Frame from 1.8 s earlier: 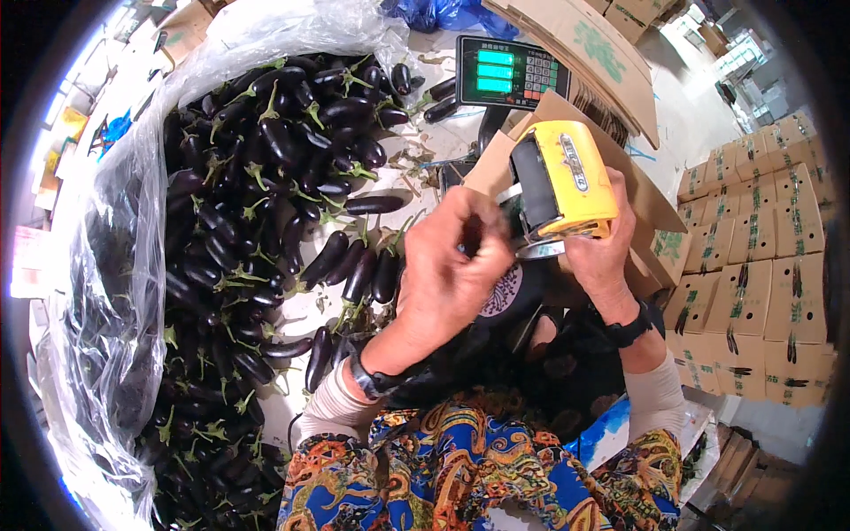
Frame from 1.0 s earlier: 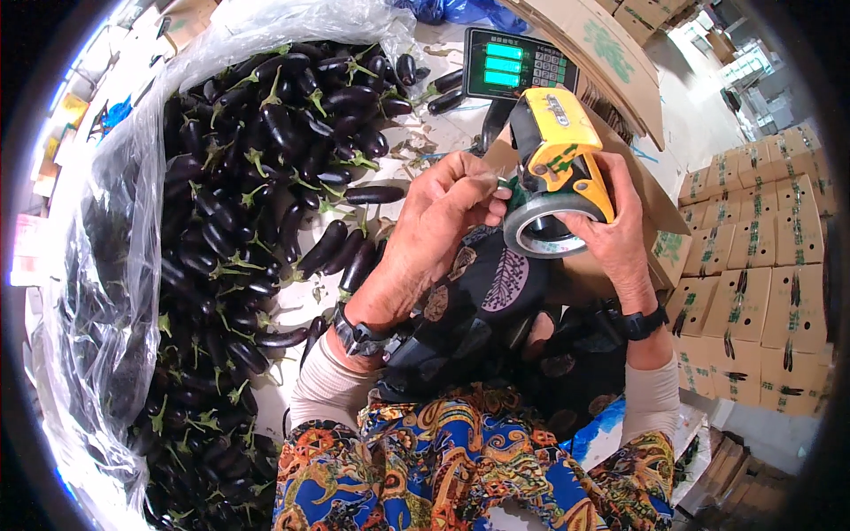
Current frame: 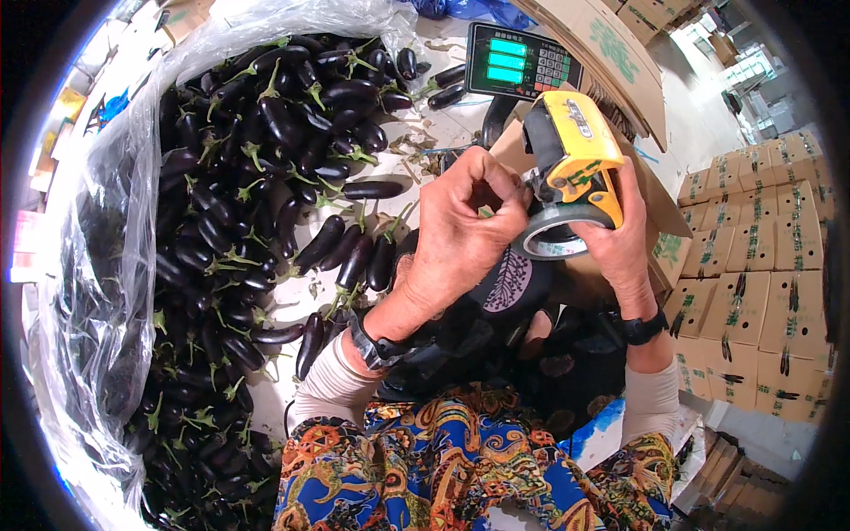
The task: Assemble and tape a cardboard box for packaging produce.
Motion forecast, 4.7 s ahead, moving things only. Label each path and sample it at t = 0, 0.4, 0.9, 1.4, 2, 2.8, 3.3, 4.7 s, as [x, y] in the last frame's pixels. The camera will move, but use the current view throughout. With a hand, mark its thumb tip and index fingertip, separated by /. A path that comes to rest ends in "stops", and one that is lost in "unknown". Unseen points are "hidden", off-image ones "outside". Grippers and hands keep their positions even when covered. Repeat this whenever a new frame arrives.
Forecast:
yellow tape dispenser with tape roll: [568, 173] [565, 175] [574, 191] [597, 204] [608, 208] [587, 215] [593, 218] [690, 154]
strip of clear tape with green print: hidden hidden hidden hidden hidden [516, 227] [521, 215] [603, 110]
left hand: [521, 193]/[510, 196] [529, 212]/[515, 216] [517, 190]/[502, 193] [518, 207]/[505, 211] [541, 270]/[535, 277] [494, 218]/[471, 218] [485, 192]/[472, 192] [563, 103]/[551, 103]
right hand: [564, 211]/[595, 164] [564, 214]/[596, 169] [562, 249]/[612, 191] [567, 257]/[618, 201] [581, 253]/[616, 217] [570, 266]/[617, 218] [598, 285]/[622, 217] [693, 187]/[721, 166]

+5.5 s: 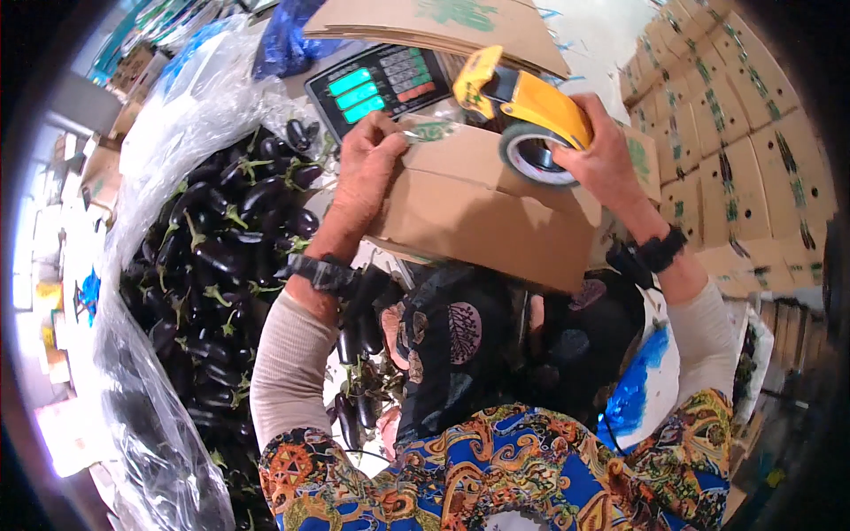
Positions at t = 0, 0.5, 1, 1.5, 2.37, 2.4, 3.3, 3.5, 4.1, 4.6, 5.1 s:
yellow tape dispenser with tape roll: [529, 114] [577, 150] [598, 173] [634, 172] [610, 171] [607, 173] [590, 143] [543, 143] [539, 156] [511, 169] [489, 166]
brown cardboard box: [481, 199] [508, 212] [503, 212] [491, 210] [483, 213] [479, 213] [486, 209] stops
strip of clear tape with green print: [430, 130] [464, 159] [492, 178] [545, 178] [519, 176] [515, 178] [507, 165] [477, 171] [407, 181] [385, 190] [405, 194]
left hand: [401, 138]/[396, 145] [421, 161]/[413, 167] [448, 178]/[438, 175] [495, 185]/[483, 182] [486, 184]/[475, 187] [482, 185]/[472, 188] [484, 171]/[475, 175] [485, 159]/[471, 168] [350, 181]/[344, 190] [334, 184]/[332, 186] [363, 197]/[362, 193]
right hand: [550, 143]/[566, 104] [603, 174]/[617, 132] [626, 196]/[635, 156] [649, 202]/[663, 168] [634, 211]/[655, 177] [632, 212]/[653, 179] [618, 184]/[626, 135] [576, 179]/[580, 130] [573, 191]/[575, 138] [558, 195]/[548, 135] [527, 191]/[519, 130]

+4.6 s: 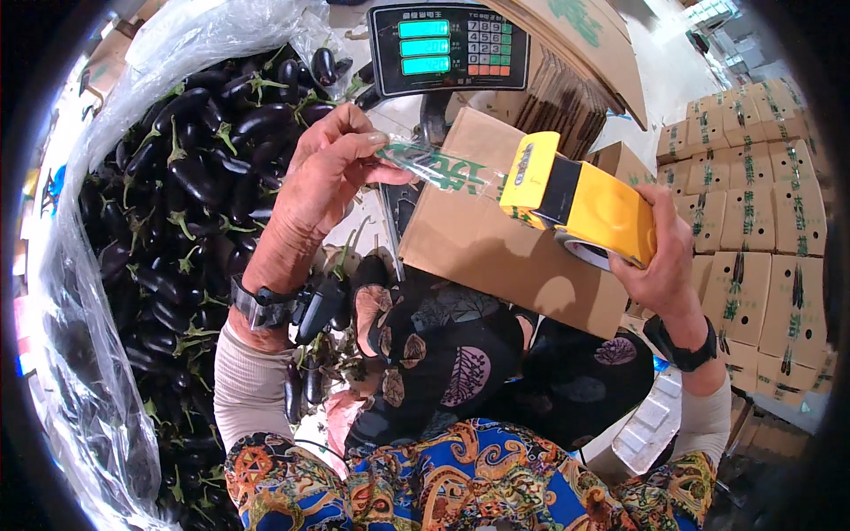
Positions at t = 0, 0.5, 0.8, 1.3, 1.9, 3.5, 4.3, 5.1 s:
yellow tape dispenser with tape roll: [580, 202] [567, 193] [542, 185] [536, 180] [544, 188] [720, 289] [646, 220] [640, 216]
brown cardboard box: [511, 226] [511, 226] [511, 226] [511, 226] [515, 235] [488, 214] [506, 218] [526, 232]
strip of clear tape with green print: [438, 169] [444, 176] [435, 175] [439, 174] [462, 187] [444, 168] [527, 201] [332, 190]
left hand: [378, 139]/[374, 141] [394, 162]/[395, 157] [403, 166]/[399, 166] [413, 168]/[404, 172] [425, 196]/[418, 195] [422, 114]/[418, 92] [515, 196]/[526, 147] [308, 163]/[296, 152]
right hand: [613, 247]/[634, 189] [593, 234]/[617, 174] [578, 224]/[597, 162] [565, 222]/[583, 153] [577, 223]/[593, 160] [714, 305]/[730, 284] [664, 244]/[654, 216] [657, 246]/[649, 233]

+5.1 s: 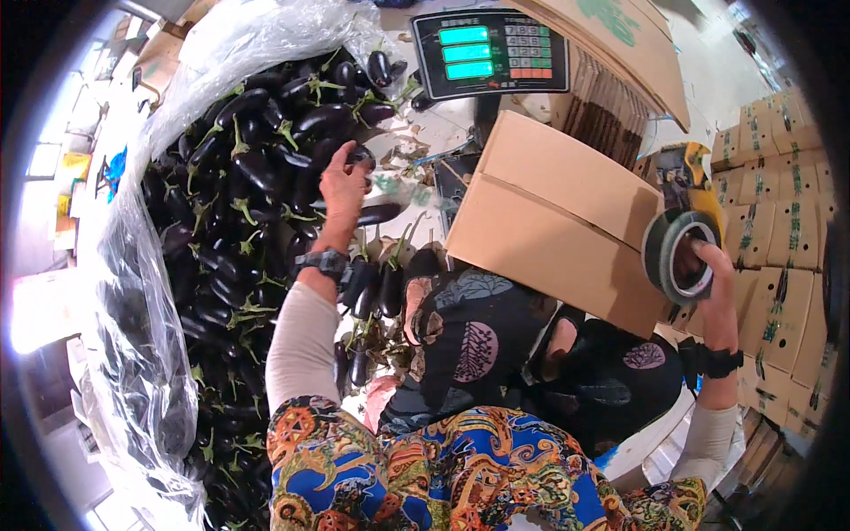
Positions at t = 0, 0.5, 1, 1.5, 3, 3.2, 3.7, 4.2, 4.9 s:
yellow tape dispenser with tape roll: [684, 223] [697, 234] [708, 238] [713, 238] [651, 175] [633, 194] [630, 205] [615, 216] [632, 219]
strip of clear tape with green print: [389, 186] [404, 171] hidden hidden hidden hidden hidden hidden hidden
left hand: [367, 160]/[355, 149] [403, 180]/[406, 173] [445, 250]/[448, 234] [415, 192]/[416, 182] [591, 287]/[577, 170] [565, 291]/[553, 179] [553, 320]/[517, 208] [519, 314]/[536, 243] [575, 313]/[572, 267]
right hand: [699, 254]/[692, 241] [715, 251]/[705, 251] [731, 258]/[717, 257] [733, 259]/[716, 253] [613, 252]/[659, 148] [584, 254]/[622, 168] [591, 226]/[608, 165] [623, 222]/[585, 156] [617, 226]/[597, 163]

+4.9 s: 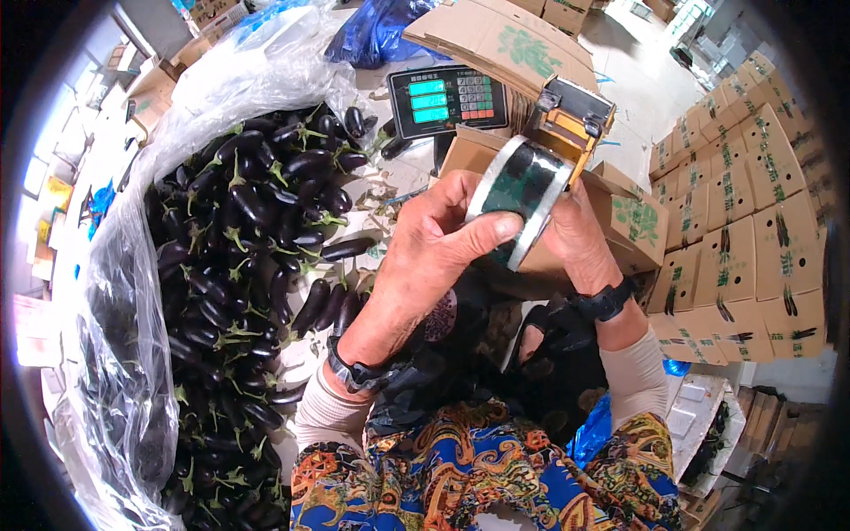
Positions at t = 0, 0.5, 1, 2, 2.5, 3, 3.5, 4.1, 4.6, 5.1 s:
yellow tape dispenser with tape roll: [539, 173] [523, 184] [514, 183] [506, 183] [502, 183] [500, 184] [493, 189] [489, 191] stops
left hand: [509, 223]/[503, 203] [508, 252]/[513, 206] [513, 253]/[512, 205] [510, 244]/[501, 192] [510, 244]/[499, 186] [506, 251]/[494, 189] [496, 261]/[488, 194] [500, 262]/[482, 198] stops
right hand: [534, 185]/[517, 154] [524, 200]/[509, 169] [514, 197]/[501, 176] [500, 199]/[489, 192] [497, 196]/[488, 189] [492, 204]/[484, 190] [489, 211]/[480, 205] [484, 209]/[478, 201] [485, 209]/[477, 210] [480, 206]/[475, 193]

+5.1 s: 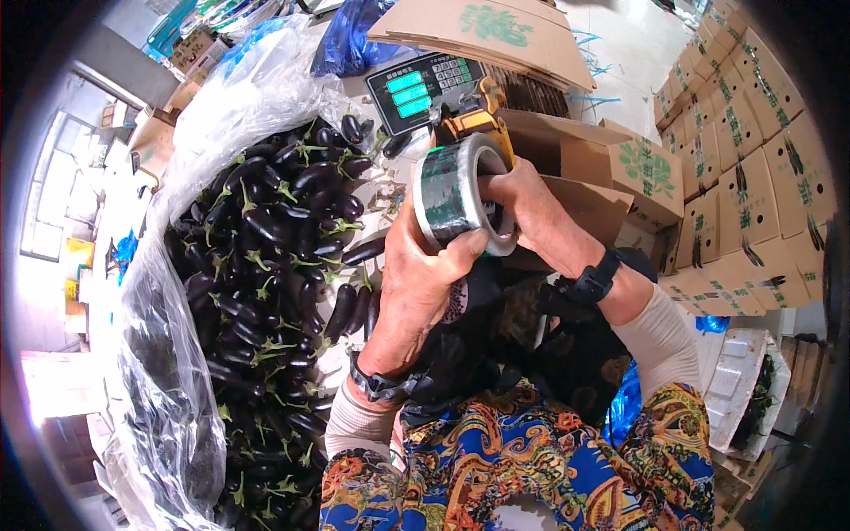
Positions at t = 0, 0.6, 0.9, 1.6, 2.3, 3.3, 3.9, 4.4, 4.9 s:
yellow tape dispenser with tape roll: [465, 170] [464, 171] [467, 176] [461, 175] [514, 139] [513, 140] [516, 139] [503, 144] [499, 148]
left hand: [482, 234]/[458, 178] [476, 238]/[457, 180] [476, 251]/[461, 187] [481, 247]/[453, 187] [453, 228]/[438, 216] [442, 227]/[444, 231] [442, 232]/[438, 232] [413, 232]/[418, 237] [478, 225]/[413, 141]
right hand: [466, 185]/[461, 173] [465, 188]/[461, 181] [470, 195]/[465, 194] [466, 192]/[460, 184] [496, 148]/[506, 131] [496, 150]/[510, 123] [502, 150]/[520, 123] [496, 155]/[506, 128] [502, 142]/[498, 133]

